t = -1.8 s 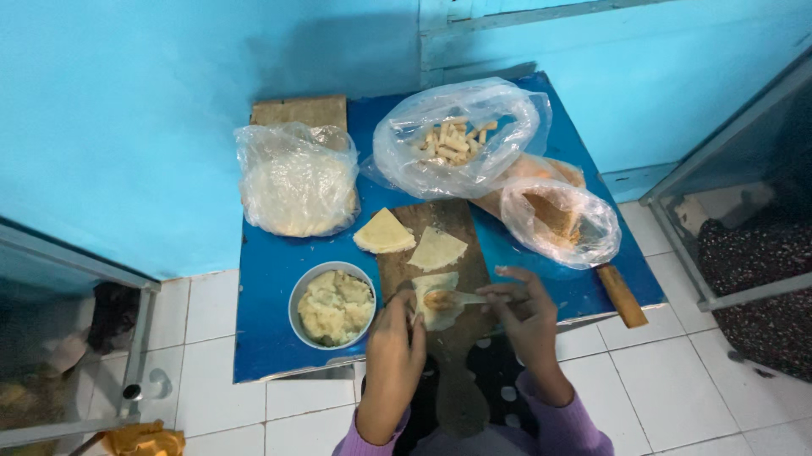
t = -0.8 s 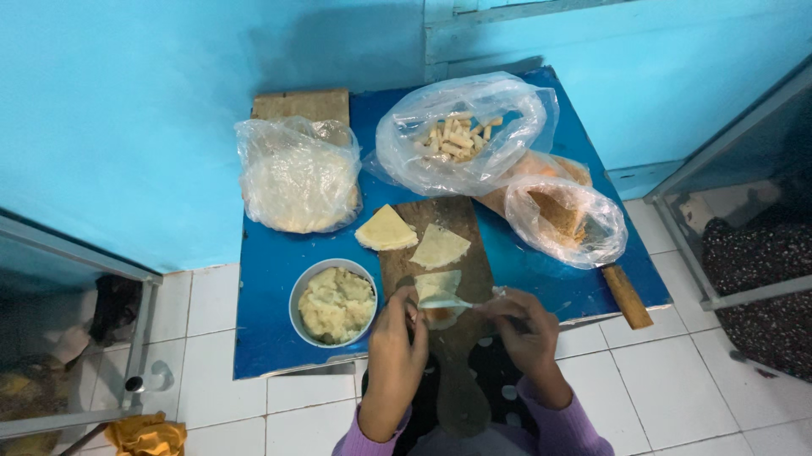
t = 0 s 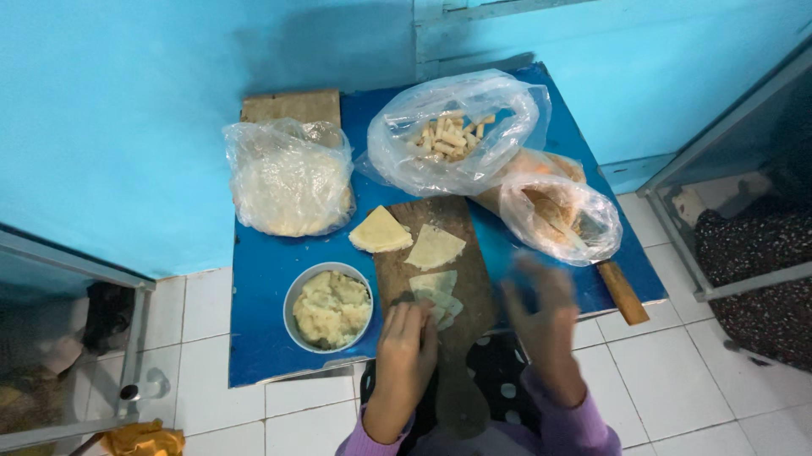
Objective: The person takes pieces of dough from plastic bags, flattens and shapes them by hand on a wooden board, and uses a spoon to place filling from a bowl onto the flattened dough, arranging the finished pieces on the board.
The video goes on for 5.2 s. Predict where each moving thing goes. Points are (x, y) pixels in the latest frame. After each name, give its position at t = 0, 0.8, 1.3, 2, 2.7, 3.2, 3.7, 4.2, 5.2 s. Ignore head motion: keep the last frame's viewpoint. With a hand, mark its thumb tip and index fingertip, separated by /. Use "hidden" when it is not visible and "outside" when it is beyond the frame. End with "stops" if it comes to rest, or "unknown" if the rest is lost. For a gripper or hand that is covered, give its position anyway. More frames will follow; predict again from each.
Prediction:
thin dough wrapper: (443, 308) (440, 309) (439, 304) (439, 307) (439, 305) (437, 304) (435, 296) (426, 291) (444, 290)
left hand: (429, 322)/(429, 308) (434, 322)/(433, 307) (434, 327)/(437, 309) (435, 330)/(436, 313) (434, 326)/(435, 318) (435, 333)/(437, 319) (428, 316)/(431, 308) (424, 312)/(425, 302) (442, 305)/(419, 267)
right hand: (507, 284)/(521, 262) (462, 310)/(468, 278) (456, 314)/(465, 288) (458, 324)/(453, 303) (454, 319)/(456, 301) (450, 324)/(449, 301) (450, 311)/(440, 286) (446, 307)/(434, 285) (455, 298)/(457, 259)

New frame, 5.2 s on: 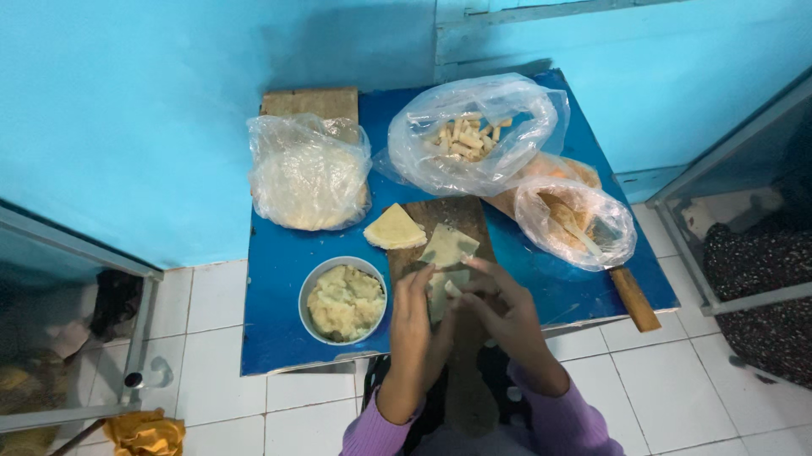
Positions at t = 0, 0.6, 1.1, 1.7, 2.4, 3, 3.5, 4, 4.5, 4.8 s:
small plastic spoon: (576, 229) (580, 233) (583, 236) (573, 222) (607, 240) (471, 298) (458, 308) (492, 287) (580, 225) (575, 235)
thin dough wrapper: (453, 290) (537, 175) hidden hidden hidden hidden hidden hidden hidden hidden
thin dough wrapper: (441, 289) (449, 289) (445, 288) (445, 285) (486, 283) (445, 309) stops
left hand: (452, 305)/(431, 266) (464, 315)/(440, 275) (441, 313)/(425, 294) (440, 303)/(429, 293) (475, 296)/(462, 261) (426, 322)/(411, 281) (423, 316)/(401, 280) (426, 314)/(406, 279) (432, 320)/(432, 314) (436, 324)/(436, 314)
right hand: (464, 299)/(467, 260) (546, 206)/(568, 154) (582, 247)/(601, 231) (580, 221)/(586, 203) (638, 241)/(661, 228) (512, 297)/(520, 275) (509, 313)/(513, 300) (541, 306)/(567, 298) (576, 246)/(601, 226) (468, 317)/(479, 281)

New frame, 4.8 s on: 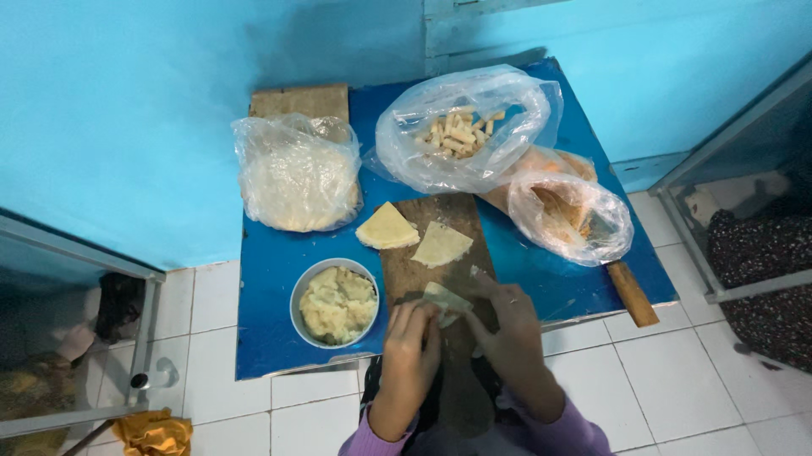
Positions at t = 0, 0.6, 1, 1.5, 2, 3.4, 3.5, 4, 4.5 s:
thin dough wrapper: (444, 303) (441, 297) (442, 299) (441, 296) (441, 295) (435, 289) (436, 286) (435, 276) (486, 279)
left hand: (433, 321)/(433, 312) (435, 327)/(440, 309) (439, 326)/(440, 310) (444, 326)/(442, 310) (431, 318)/(437, 303) (430, 303)/(431, 296) (428, 301)/(430, 293) (429, 291)/(427, 268) (454, 291)/(444, 266)
right hand: (466, 313)/(476, 278) (457, 309)/(471, 279) (459, 325)/(467, 293) (460, 313)/(467, 277) (457, 307)/(457, 286) (448, 296)/(437, 275) (448, 292)/(436, 271) (446, 283)/(442, 261) (493, 282)/(492, 232)

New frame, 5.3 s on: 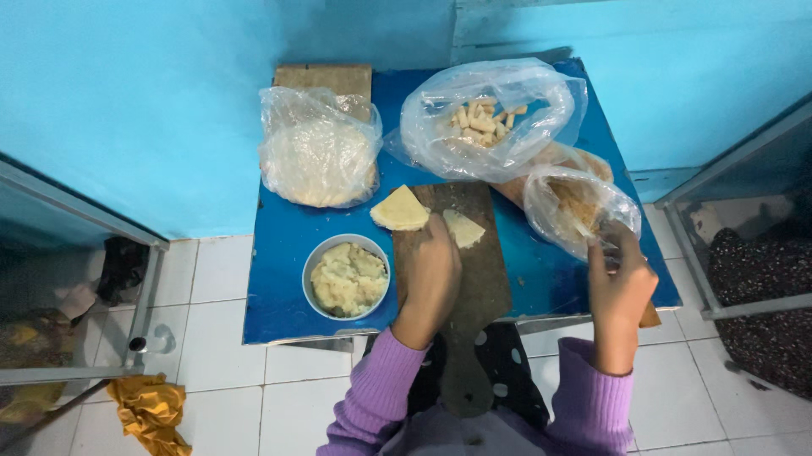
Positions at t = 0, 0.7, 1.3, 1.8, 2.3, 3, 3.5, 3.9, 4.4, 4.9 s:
small plastic spoon: (585, 229) (586, 219) (616, 234) (474, 297) (460, 309) (608, 226) (595, 233) stops
thin dough wrapper: (462, 229) (458, 280) (447, 303) (442, 306) (441, 304) (448, 304) (447, 304) (444, 301) (439, 295) (439, 296)
left hand: (450, 233)/(443, 227) (442, 296)/(440, 272) (428, 309)/(428, 289) (420, 315)/(415, 293) (421, 311)/(414, 289) (431, 325)/(434, 310) (435, 324)/(435, 311) (434, 324)/(435, 313) (436, 325)/(435, 310) (436, 336)/(437, 312)
right hand: (592, 243)/(613, 223) (594, 224)/(604, 209) (663, 253)/(673, 241) (521, 295)/(524, 283) (508, 316)/(516, 310) (617, 245)/(640, 222) (604, 247)/(625, 236) (465, 313)/(471, 280) (454, 315)/(462, 288) (456, 330)/(453, 299)

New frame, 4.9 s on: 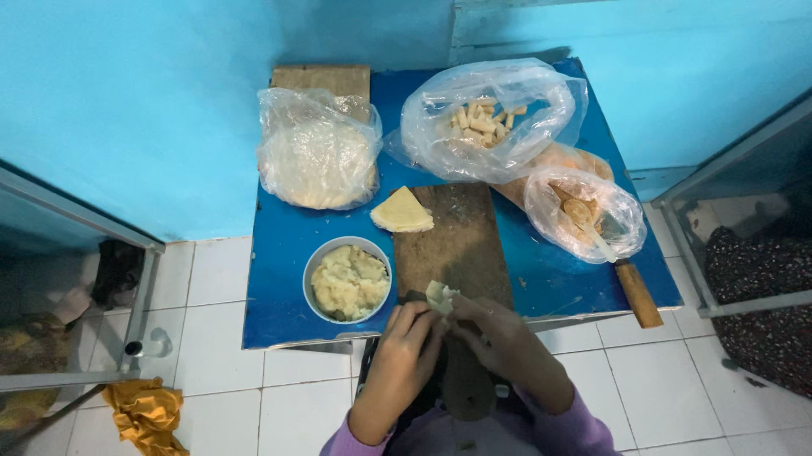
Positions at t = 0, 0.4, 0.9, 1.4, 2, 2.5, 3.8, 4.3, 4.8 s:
thin dough wrapper: (440, 298) (439, 297) (438, 295) (438, 294) (427, 291) (430, 282) hidden hidden hidden
stack of triangular dough wrappers: (402, 212) (402, 212) (402, 212) (402, 212) (402, 212) (402, 212) (392, 205) (428, 285) (433, 303)
left hand: (437, 337)/(437, 314) (433, 329)/(438, 313) (432, 319)/(433, 309) (428, 322)/(437, 308) (426, 317)/(429, 301) (425, 309)/(418, 277) (448, 318)/(438, 291) (438, 308)/(428, 293) (448, 321)/(440, 309)
right hand: (457, 332)/(454, 300) (453, 332)/(454, 300) (454, 309)/(446, 282) (452, 313)/(445, 263) (444, 305)/(439, 276) (448, 299)/(440, 266) (408, 215)/(385, 171) (446, 319)/(458, 291) (455, 321)/(468, 279)

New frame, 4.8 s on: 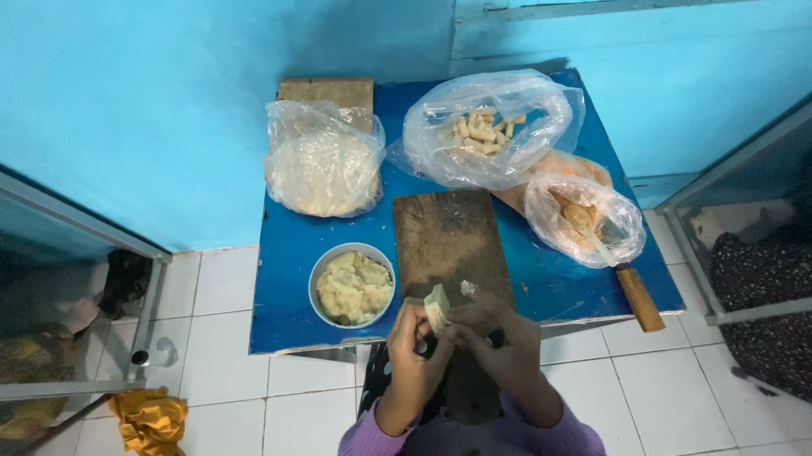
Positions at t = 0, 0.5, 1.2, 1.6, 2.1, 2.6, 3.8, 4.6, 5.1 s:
stack of triangular dough wrappers: (436, 309) (445, 320) (443, 329) (426, 332) (431, 334) (433, 333) (442, 324) (424, 334) (432, 334)
thin dough wrapper: hidden hidden (461, 332) (494, 267) (458, 251) (455, 257) (463, 246) stops
thin dough wrapper: hidden hidden hidden hidden hidden hidden hidden (453, 249) (463, 262)
left hand: (452, 327)/(444, 315) (457, 330)/(450, 321) (441, 329)/(436, 318) (413, 333)/(413, 305) (422, 339)/(418, 311) (428, 339)/(422, 311) (442, 332)/(440, 328) (407, 331)/(411, 330) (421, 331)/(421, 330)
right hand: (458, 327)/(471, 285) (459, 333)/(468, 280) (472, 310)/(474, 283) (517, 258)/(528, 243) (475, 275)/(473, 239) (479, 269)/(473, 243) (458, 335)/(467, 297) (468, 266)/(466, 245) (467, 311)/(477, 277)

